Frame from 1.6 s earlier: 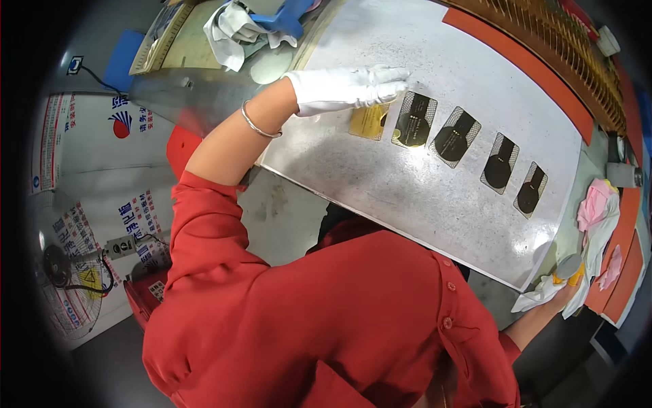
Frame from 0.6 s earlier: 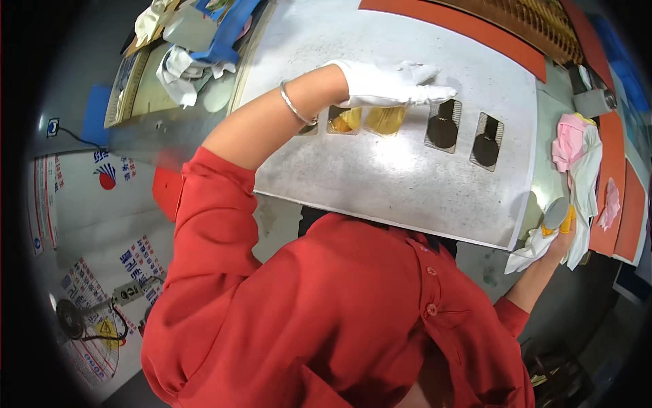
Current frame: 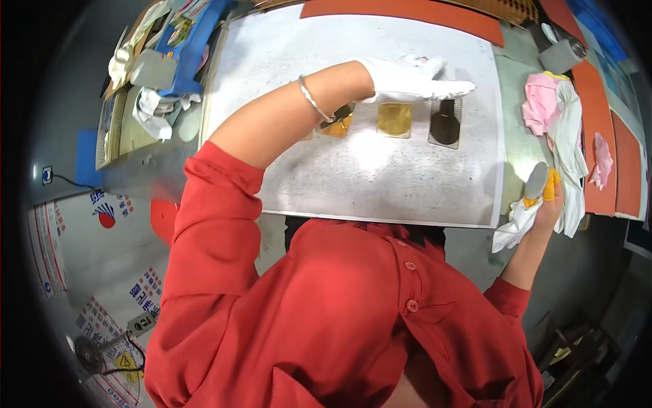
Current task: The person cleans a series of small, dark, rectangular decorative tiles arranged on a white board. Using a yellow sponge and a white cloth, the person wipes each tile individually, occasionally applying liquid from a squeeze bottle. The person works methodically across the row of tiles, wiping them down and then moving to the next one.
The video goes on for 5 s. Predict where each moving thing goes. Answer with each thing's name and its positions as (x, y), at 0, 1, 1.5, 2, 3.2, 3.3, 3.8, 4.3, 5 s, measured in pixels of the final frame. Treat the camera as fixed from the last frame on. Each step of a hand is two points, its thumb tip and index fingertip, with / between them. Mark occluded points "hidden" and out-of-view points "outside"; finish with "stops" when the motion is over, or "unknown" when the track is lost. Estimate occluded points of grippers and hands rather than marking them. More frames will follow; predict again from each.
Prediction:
round pad wrapped in white cloth: (523, 207) (523, 207) (507, 194) (408, 182) (168, 44) (164, 39) (154, 37) (147, 34) (567, 152)
left hand: (460, 93)/(440, 64) (403, 127)/(423, 51) (411, 142)/(405, 92) (391, 214)/(377, 193) (159, 86)/(125, 93) (169, 70)/(139, 76) (174, 68)/(156, 67) (170, 71)/(154, 69) (545, 87)/(552, 67)
right hand: (547, 178)/(542, 169) (540, 176)/(535, 168) (534, 160)/(521, 151) (426, 124)/(401, 123) (170, 7)/(163, 16) (165, 3)/(159, 11) (151, 7)/(150, 13) (143, 6)/(139, 19) (569, 124)/(575, 122)

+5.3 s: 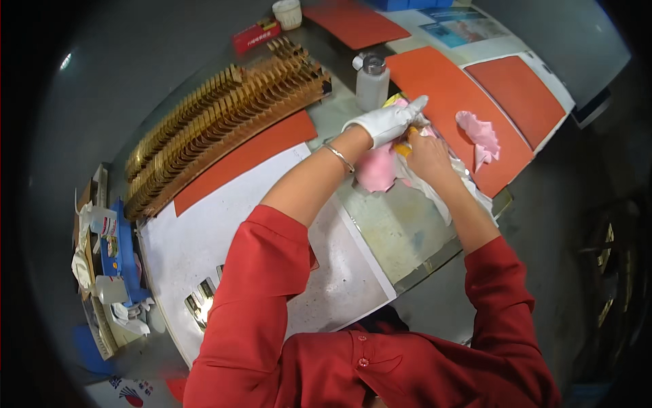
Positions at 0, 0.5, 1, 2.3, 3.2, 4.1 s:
round pad wrapped in white cloth: (422, 168) (440, 175) (345, 250) (352, 267) (324, 277) (314, 267)
left hand: (424, 105)/(426, 118) (406, 122)/(393, 90) (300, 271)/(268, 232) (307, 264)/(283, 221) (277, 281)/(244, 246) (277, 274)/(250, 237)
right hand: (410, 149)/(414, 143) (423, 154)/(429, 144) (309, 229)/(317, 215) (309, 245)/(322, 238) (286, 258)/(296, 245) (279, 244)/(282, 236)

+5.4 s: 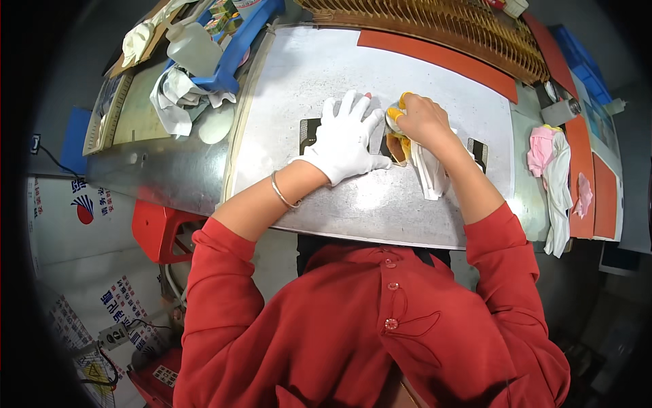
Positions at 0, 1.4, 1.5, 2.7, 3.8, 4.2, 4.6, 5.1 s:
round pad wrapped in white cloth: (421, 153) (408, 190) (398, 177) (393, 198) (353, 158) (363, 172) (381, 200) (517, 247)
left hand: (382, 161)/(377, 112) (323, 168)/(325, 113) (317, 163)/(321, 111) (342, 179)/(346, 112) (303, 164)/(294, 113) (301, 174)/(296, 114) (288, 182)/(293, 113) (464, 180)/(482, 135)
right hand: (400, 117)/(406, 112) (381, 156)/(395, 145) (373, 138)/(386, 128) (358, 162)/(368, 158) (312, 129)/(319, 126) (308, 153)/(316, 154) (311, 207)/(319, 201) (535, 216)/(528, 210)

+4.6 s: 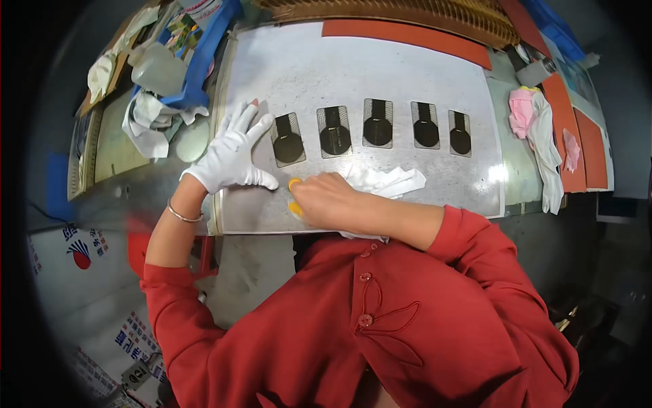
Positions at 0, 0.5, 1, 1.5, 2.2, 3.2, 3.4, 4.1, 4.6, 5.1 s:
dark gold rectangular tile: (334, 132) (334, 132) (334, 132) (334, 132) (334, 132) (334, 132) (334, 132) (334, 132) (335, 138) (339, 153)
dark gold rectangular tile: (378, 122) (378, 122) (378, 122) (378, 122) (378, 122) (373, 137) (376, 146) (369, 129) stops
dark gold rectangular tile: (425, 124) (425, 124) (425, 124) (425, 124) (429, 138) (422, 132) stops
round pad wrapped in white cloth: (369, 186) (513, 208) stops
left hand: (273, 186)/(265, 117) (448, 151)/(458, 103) (450, 150)/(455, 130) (467, 150)/(480, 114) (416, 154)/(431, 121) (369, 156)/(387, 106) (373, 158)/(383, 124) (323, 153)/(333, 94) (329, 159)/(345, 106) (337, 166)/(341, 128)
right hand: (300, 207)/(307, 199) (525, 174)/(517, 170) (521, 175)/(513, 173) (520, 175)/(513, 172) (521, 175)/(513, 172) (520, 175)/(514, 169) stops

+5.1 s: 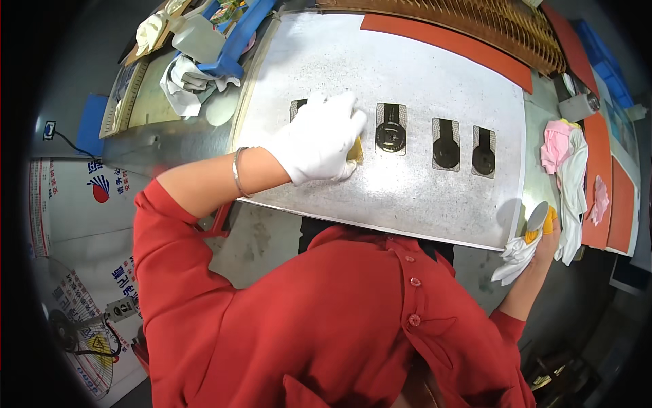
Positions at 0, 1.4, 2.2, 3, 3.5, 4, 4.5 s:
dark gold rectangular tile: (297, 109) (311, 141) (300, 127) stops
dark gold rectangular tile: (354, 145) (351, 126) stops
round pad wrapped in white cloth: (523, 245) (525, 244) (530, 245) (528, 244) (551, 211) (552, 224) (552, 224)
small pink cloth pad: (598, 200) (598, 200) (598, 200) (598, 200) (598, 200) (589, 203) (599, 216)
left hand: (349, 158)/(361, 121) (306, 153)/(310, 116) (306, 119)/(326, 88) (296, 115)/(318, 95) (258, 101)/(262, 100) (283, 87)/(287, 82) (561, 141)/(557, 109)
right hand: (546, 213)/(541, 205) (550, 212)/(545, 205) (554, 214)/(551, 205) (551, 213)/(548, 204) (555, 183)/(558, 181) (592, 183)/(597, 177) (610, 201)/(606, 194)

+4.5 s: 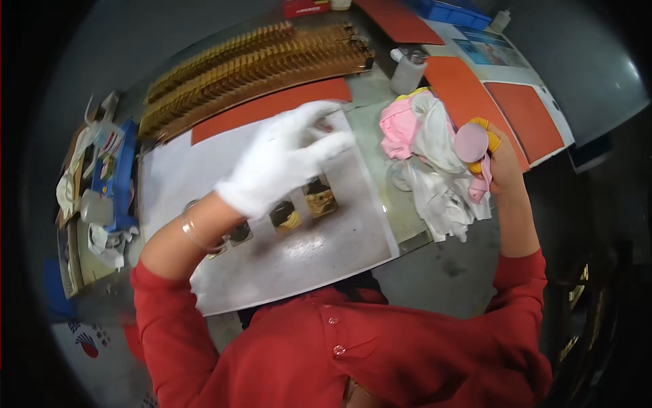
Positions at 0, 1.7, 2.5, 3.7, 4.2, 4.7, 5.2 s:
small pink cloth pad: (475, 158) hidden hidden (203, 224) (204, 226) (258, 271) (287, 270)
left hand: (347, 142)/(340, 111) (165, 228)/(176, 215) (159, 232)/(177, 212) (179, 257)/(174, 238) (179, 257)/(175, 239) (172, 240)/(175, 217) (173, 232)/(179, 206)
right hand: (478, 134)/(467, 131) (435, 42)/(436, 38) (341, 106)/(337, 98) (195, 256)/(192, 254) (201, 266)/(201, 262) (247, 283)/(246, 273) (271, 279)/(272, 272)

